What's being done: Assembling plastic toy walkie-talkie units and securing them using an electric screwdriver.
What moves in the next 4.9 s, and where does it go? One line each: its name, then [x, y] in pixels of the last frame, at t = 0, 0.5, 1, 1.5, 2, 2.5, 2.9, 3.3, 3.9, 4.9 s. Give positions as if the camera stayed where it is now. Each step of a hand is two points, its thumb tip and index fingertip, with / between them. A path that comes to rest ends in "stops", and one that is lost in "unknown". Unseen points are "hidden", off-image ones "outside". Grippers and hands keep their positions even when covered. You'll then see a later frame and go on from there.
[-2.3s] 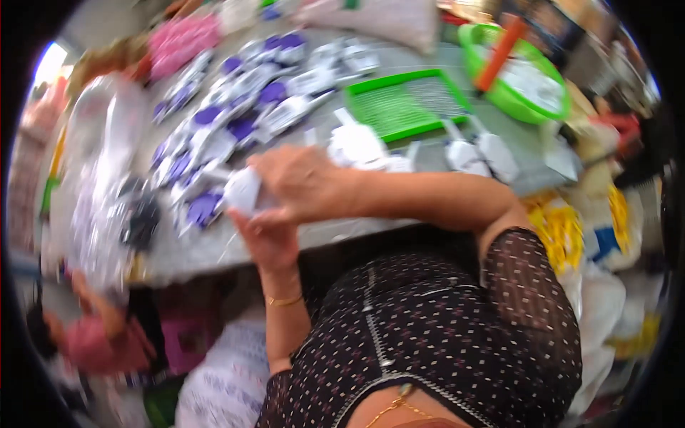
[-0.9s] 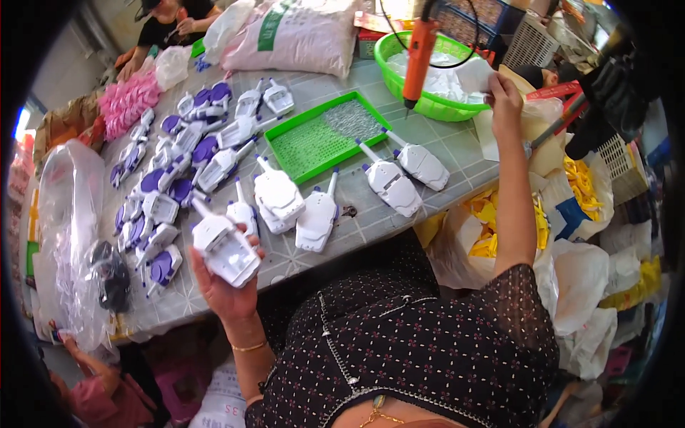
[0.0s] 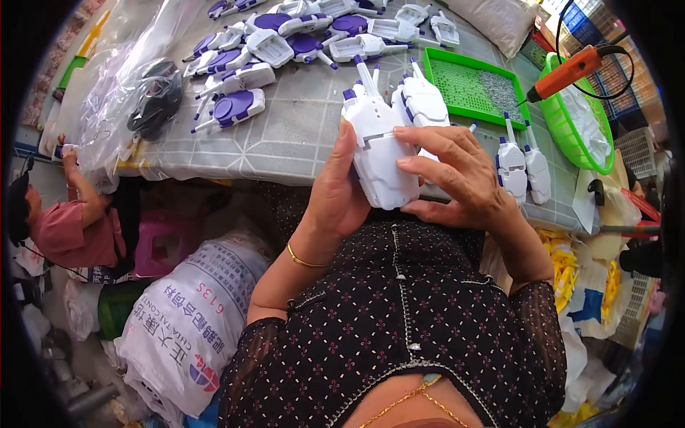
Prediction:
white and purple toy walkie-talkie: [377, 144] [355, 138] [318, 123] [316, 109] stops
white and purple toy walkie-talkie: [236, 107] [236, 107] [236, 107] [227, 101] [276, 122] [327, 127] [350, 130] [358, 137] [373, 143] [346, 137]
white plastic battery cover: [387, 169] [364, 162] [316, 136] [314, 125] [314, 125] [314, 125] [314, 125] [314, 125] [314, 125] hidden
white plastic battery cover: hidden hidden hidden hidden hidden hidden [579, 127] [583, 131] [376, 138] [374, 154]
left hand: [335, 121]/[384, 110] [312, 131]/[362, 113] [291, 139]/[288, 136] [230, 125]/[219, 111] [294, 173]/[257, 116] [278, 118]/[334, 94] [313, 108]/[363, 102] [324, 110]/[377, 108] [335, 125]/[376, 115] [300, 129]/[343, 104]
right hand: [410, 202]/[405, 158] [388, 202]/[380, 158] [328, 156]/[295, 107] [270, 107]/[258, 67] [313, 109]/[309, 98] [585, 127]/[584, 119] [583, 128]/[585, 124] [594, 135]/[592, 127] [418, 162]/[401, 130] [392, 192]/[389, 146]

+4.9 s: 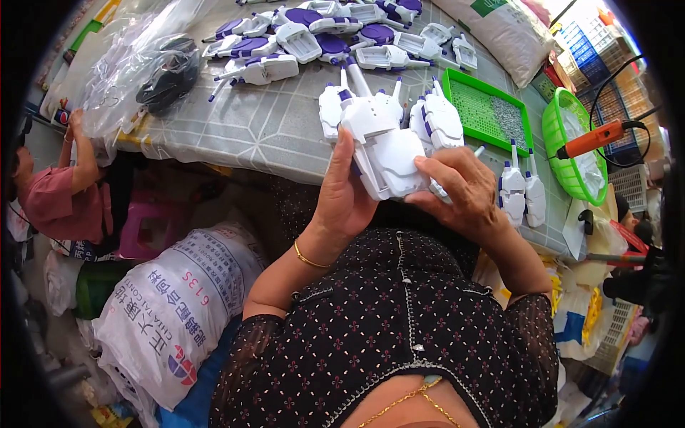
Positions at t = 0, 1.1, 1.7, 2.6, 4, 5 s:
white and purple toy walkie-talkie: [377, 142] [371, 153] [368, 156] [322, 150] hidden hidden
white and purple toy walkie-talkie: [268, 70] [268, 70] [268, 70] [268, 70] [273, 123] [352, 126]
white plastic battery cover: [401, 163] [380, 177] [376, 176] [334, 171] hidden hidden
left hand: [336, 127]/[374, 110] [339, 134]/[376, 122] [331, 135]/[379, 126] [278, 147]/[336, 121] [221, 104]/[268, 73] [324, 89]/[382, 90]
right hand: [411, 200]/[419, 157] [393, 215]/[384, 166] [392, 212]/[380, 161] [355, 211]/[340, 155] [307, 128]/[308, 105] [598, 161]/[603, 161]

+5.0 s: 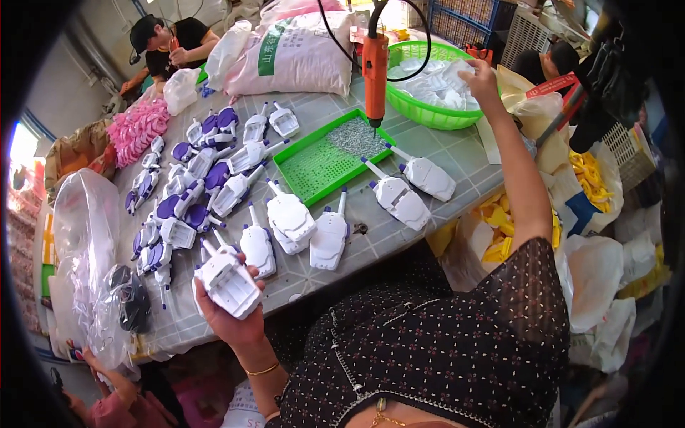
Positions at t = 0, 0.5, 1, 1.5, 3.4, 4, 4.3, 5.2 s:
white and purple toy walkie-talkie: [228, 282] [283, 271] [255, 293] [254, 297] [182, 301] [175, 306] stops
white and purple toy walkie-talkie: [178, 233] [178, 233] [178, 233] [178, 233] [173, 222] [206, 297] [212, 295] [245, 278]
white plastic battery cover: [462, 70] [278, 249] [279, 292] [275, 306] [188, 309] [177, 316] stops
left hand: [192, 278]/[222, 247] [235, 267]/[259, 236] [216, 292]/[239, 258] [214, 298]/[236, 265] [177, 300]/[172, 297] [178, 299]/[194, 274] [180, 298]/[200, 272] [213, 274]/[239, 250]
right hand: [464, 75]/[470, 68] [304, 259]/[293, 258] [300, 305]/[256, 291] [293, 328]/[263, 310] [194, 236]/[185, 230] [245, 315]/[228, 312] [432, 97]/[429, 95] [449, 95]/[454, 91]

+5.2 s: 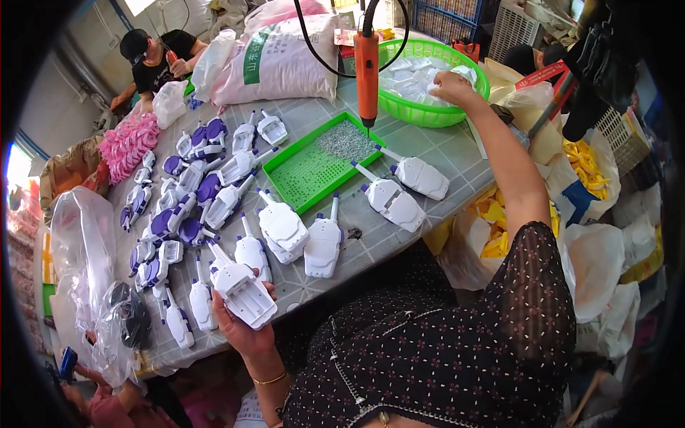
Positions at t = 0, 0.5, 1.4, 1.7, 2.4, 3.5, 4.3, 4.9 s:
white and purple toy walkie-talkie: [243, 293] [244, 287] [262, 287] [275, 280] [238, 314] [240, 324] [236, 328] [233, 325]
white plastic battery cover: hidden [459, 53] [462, 79] [282, 263] [257, 321] [258, 331] [257, 335] [251, 331]
left hand: [211, 292]/[234, 266] [212, 291]/[233, 263] [245, 281]/[264, 256] [257, 267]/[276, 243] [231, 294]/[248, 267] [226, 310]/[249, 279] [220, 315]/[237, 289] [214, 312]/[233, 287]
right hand: [435, 90]/[439, 85] [472, 56]/[471, 55] [478, 97]/[484, 83] [316, 243]/[303, 227] [302, 322]/[261, 302] [302, 331]/[267, 317] [297, 333]/[263, 327] [293, 333]/[253, 332]

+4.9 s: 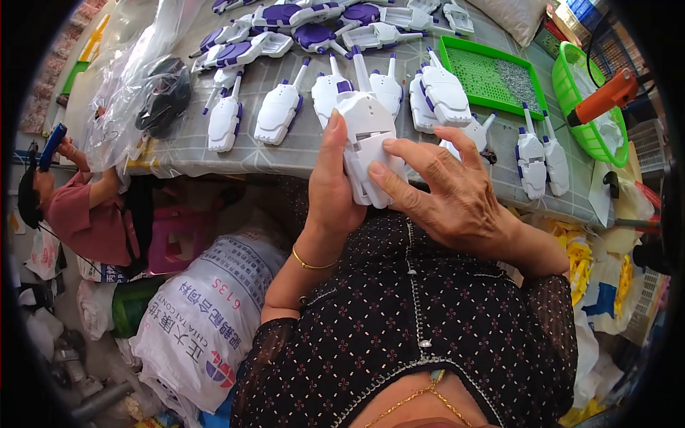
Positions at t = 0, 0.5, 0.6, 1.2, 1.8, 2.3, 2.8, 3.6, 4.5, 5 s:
white and purple toy walkie-talkie: [370, 147] [372, 150] [368, 154] [242, 125] [258, 85] [253, 88] [249, 91] stops
white and purple toy walkie-talkie: [316, 14] [316, 14] [316, 14] [316, 14] [324, 9] outside [406, 144] [456, 125] [449, 149] [445, 146]
white plastic battery cover: [380, 169] [378, 173] [376, 178] [246, 143] [255, 100] [250, 102] [244, 104] stops
white plastic battery cover: hidden hidden hidden hidden hidden hidden hidden [614, 130] [450, 189] [454, 186]
left hand: [326, 117]/[369, 107] [322, 128]/[379, 112] [325, 131]/[374, 114] [235, 121]/[232, 108] [254, 87]/[240, 81] [257, 63]/[253, 53] [349, 103]/[381, 102] [416, 93]/[470, 110] [414, 126]/[451, 123] [410, 128]/[456, 130]
right hand: [403, 205]/[376, 172] [395, 211]/[374, 153] [392, 206]/[373, 152] [378, 167]/[356, 127] [340, 16]/outside outside [437, 152]/[432, 135] [623, 130]/[624, 130] [468, 211]/[457, 170] [460, 225]/[470, 178]

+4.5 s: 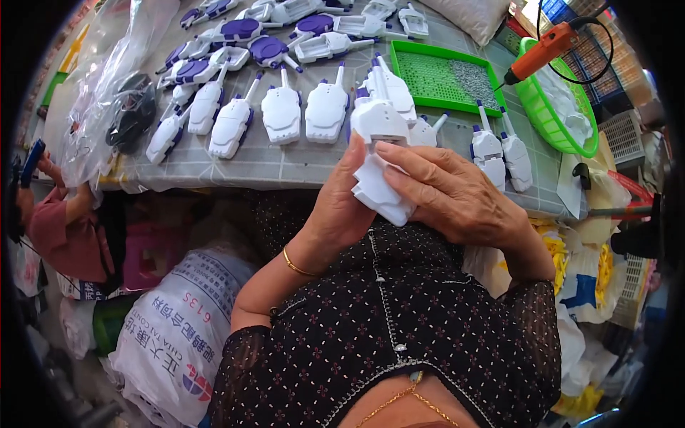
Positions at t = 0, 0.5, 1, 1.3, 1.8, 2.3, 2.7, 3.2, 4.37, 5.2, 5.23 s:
white and purple toy walkie-talkie: [380, 150] [373, 148] [367, 145] [369, 146] [365, 148] [365, 142] [373, 146] [211, 114] stops
white and purple toy walkie-talkie: [394, 94] [394, 94] [394, 94] [394, 94] [394, 94] [394, 94] [394, 94] [394, 94] [338, 92] [325, 101] [321, 101]
white and purple toy walkie-talkie: [423, 134] [423, 134] [423, 134] [423, 134] [423, 134] [423, 134] [423, 134] [423, 134] [423, 134] [400, 154] [397, 155]
white plastic battery cover: [382, 190] [383, 187] [386, 173] [379, 172] [375, 173] [374, 172] [377, 170] [210, 129] stops
left hand: [344, 131]/[390, 125] [342, 133]/[393, 131] [318, 129]/[368, 116] [327, 139]/[391, 130] [331, 137]/[375, 123] [336, 148]/[365, 116] [348, 137]/[371, 125] [211, 121]/[207, 108] [341, 110]/[325, 87] [375, 118]/[371, 87] [371, 117]/[368, 86]
right hand: [412, 212]/[388, 171] [400, 226]/[399, 177] [400, 211]/[398, 152] [399, 209]/[389, 159] [397, 205]/[385, 162] [393, 201]/[384, 156] [382, 203]/[378, 117] [424, 164]/[423, 135] [350, 125]/[353, 94] [392, 190]/[392, 149] [388, 191]/[387, 150]

